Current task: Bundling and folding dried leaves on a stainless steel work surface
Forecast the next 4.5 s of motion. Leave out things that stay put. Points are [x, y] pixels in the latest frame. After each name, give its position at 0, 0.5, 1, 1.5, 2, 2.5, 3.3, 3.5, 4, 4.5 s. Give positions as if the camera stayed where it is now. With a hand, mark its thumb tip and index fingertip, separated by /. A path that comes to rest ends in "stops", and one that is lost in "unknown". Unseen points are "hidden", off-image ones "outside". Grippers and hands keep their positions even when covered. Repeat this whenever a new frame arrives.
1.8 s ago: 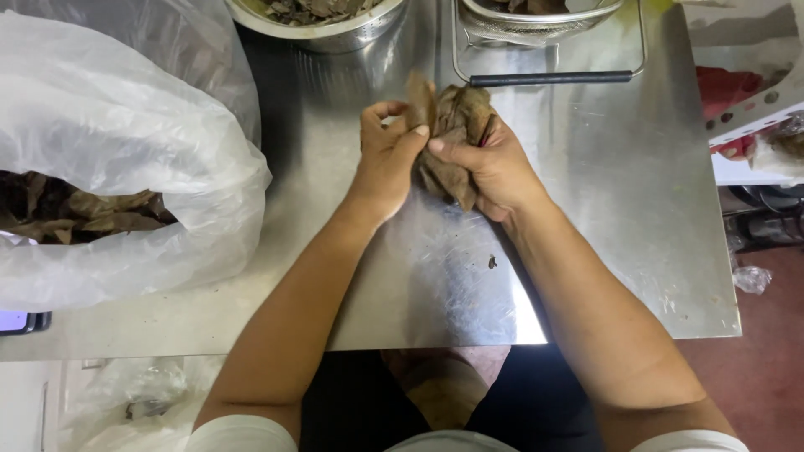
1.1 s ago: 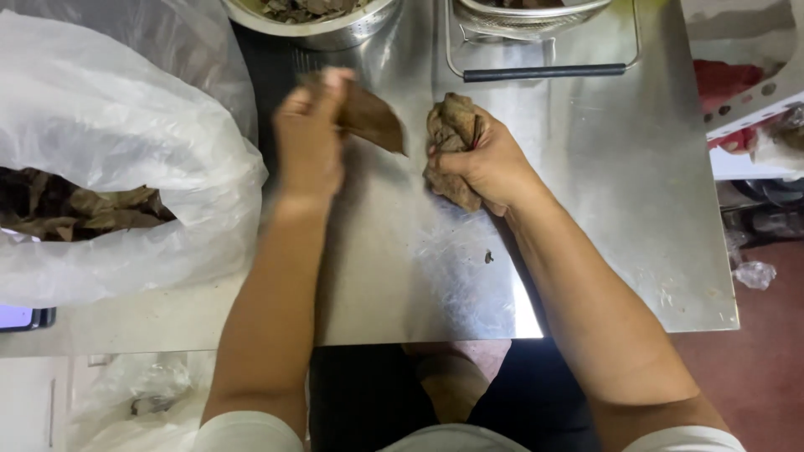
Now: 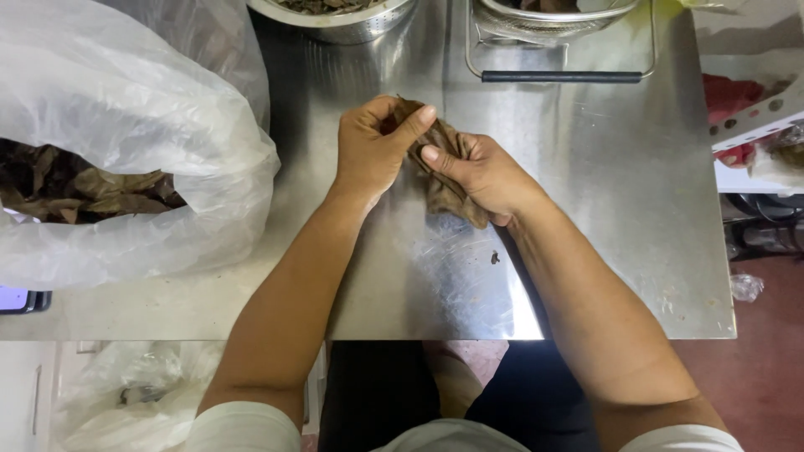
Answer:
crumpled brown wiping cloth: [452, 195] [461, 195] [459, 198] [479, 205] [454, 129] [463, 125] [462, 142] [467, 147] [467, 120] [473, 133]
large brown dried leaf: [433, 151] [421, 136] [410, 135] [434, 148] [425, 150] [440, 147] [439, 136] [437, 130] [441, 142] [433, 138]
left hand: [435, 111]/[421, 124] [414, 96]/[404, 111] [399, 90]/[385, 107] [396, 148]/[403, 103] [416, 131]/[418, 115] [434, 127]/[421, 121] [423, 110]/[408, 114] [418, 107]/[403, 111] [429, 132]/[417, 124] [426, 136]/[417, 118]
right hand: [421, 156]/[431, 168] [419, 156]/[428, 163] [427, 189]/[426, 171] [467, 182]/[438, 167] [461, 114]/[417, 120] [431, 148]/[430, 127] [430, 148]/[428, 130] [431, 145]/[432, 133] [428, 135]/[435, 115] [439, 127]/[453, 117]

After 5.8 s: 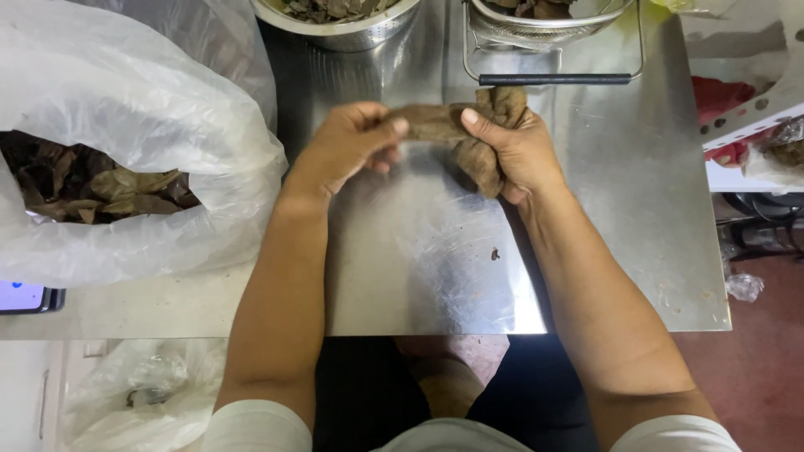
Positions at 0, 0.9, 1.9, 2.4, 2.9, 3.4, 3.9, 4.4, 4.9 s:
crumpled brown wiping cloth: [490, 144] [457, 151] [467, 123] [453, 132] [441, 155] [453, 175] [435, 184] [438, 179] [441, 180]
large brown dried leaf: [433, 123] [437, 159] [408, 147] [424, 153] [416, 128] [403, 117] hidden hidden hidden
left hand: [406, 129]/[400, 134] [429, 132]/[425, 130] [391, 116]/[387, 109] [422, 112]/[419, 105] [408, 97]/[397, 116] [379, 76]/[376, 91] outside [250, 223]/[250, 186] [137, 98]/[128, 89]
right hand: [463, 113]/[475, 103] [429, 155]/[433, 141] [432, 147]/[464, 99] [429, 154]/[434, 108] [429, 157]/[427, 124] [427, 146]/[438, 156] [403, 165]/[403, 156] [417, 164]/[417, 149] [421, 161]/[419, 153]

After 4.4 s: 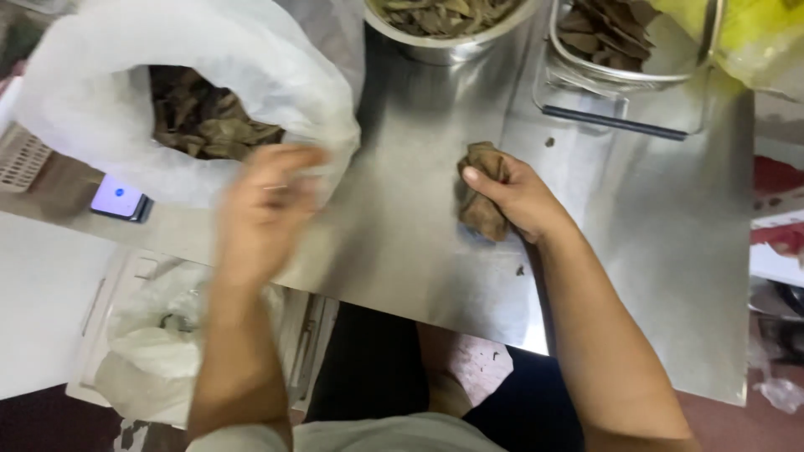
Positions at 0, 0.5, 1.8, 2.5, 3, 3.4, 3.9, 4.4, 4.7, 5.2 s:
crumpled brown wiping cloth: [482, 192] [485, 194] [498, 157] [497, 182] [491, 174] [511, 181] [507, 177] [505, 178] [505, 152] [517, 169]
left hand: [322, 184]/[331, 154] [252, 69]/[248, 60] [470, 145]/[469, 158] [482, 161]/[471, 166] [483, 158]/[476, 163] [487, 145]/[472, 156] [481, 132]/[466, 145] [486, 148]/[481, 147] [491, 156]/[482, 163] [482, 153]/[477, 153]
right hand: [467, 174]/[470, 162] [470, 173]/[470, 166] [516, 142]/[506, 121] [484, 177]/[487, 160] [477, 173]/[484, 142] [489, 160]/[497, 166] [493, 174]/[490, 160] [501, 165]/[488, 150] [511, 150]/[509, 119] [490, 161]/[509, 148]

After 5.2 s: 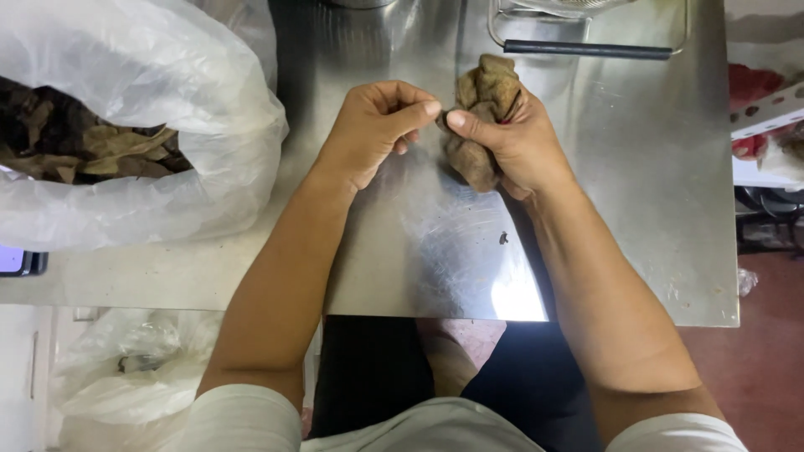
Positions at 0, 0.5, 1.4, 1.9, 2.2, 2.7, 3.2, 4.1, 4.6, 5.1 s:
crumpled brown wiping cloth: [482, 122] [470, 125] [475, 129] [470, 111] [476, 130] [487, 103] [488, 92] [480, 96] [472, 109] [470, 115]
small dark dried leaf: [447, 121] [450, 128] [461, 126] [456, 117] [447, 121] [451, 99] [442, 113] [451, 133] [452, 145] [452, 152]
left hand: [437, 109]/[432, 110] [446, 117]/[443, 118] [448, 121]/[442, 123] [449, 118]/[444, 117] [442, 110]/[437, 114] [433, 92]/[427, 96] [429, 95]/[431, 84] [439, 102]/[439, 88] [443, 110]/[447, 88] [445, 118]/[453, 87]
right hand: [450, 118]/[469, 97] [444, 131]/[456, 117] [444, 137]/[457, 109] [451, 127]/[466, 82] [446, 120]/[461, 118] [451, 113]/[477, 92] [520, 65]/[494, 67] [456, 106]/[481, 91] [452, 122]/[468, 109] [450, 125]/[468, 117]

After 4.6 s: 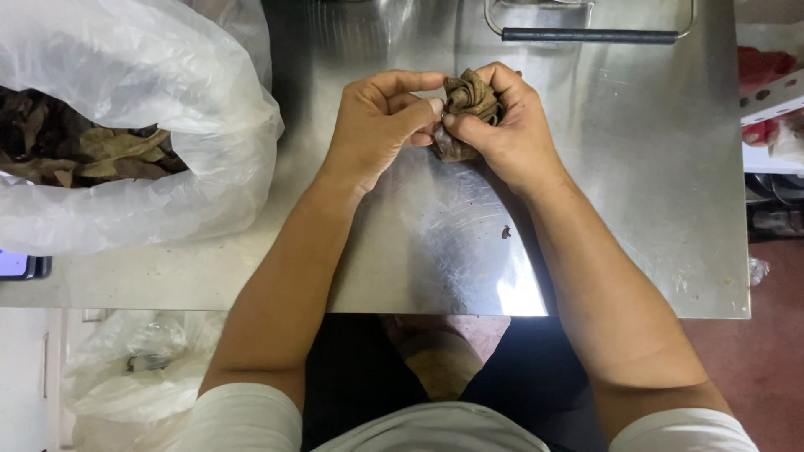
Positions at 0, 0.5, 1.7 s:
small dark dried leaf: [451, 141] [452, 148] [416, 104]
left hand: [442, 105]/[445, 83] [444, 113]/[451, 81] [431, 109]/[423, 51]
right hand: [451, 118]/[467, 103] [449, 120]/[467, 112] [481, 94]/[482, 75]

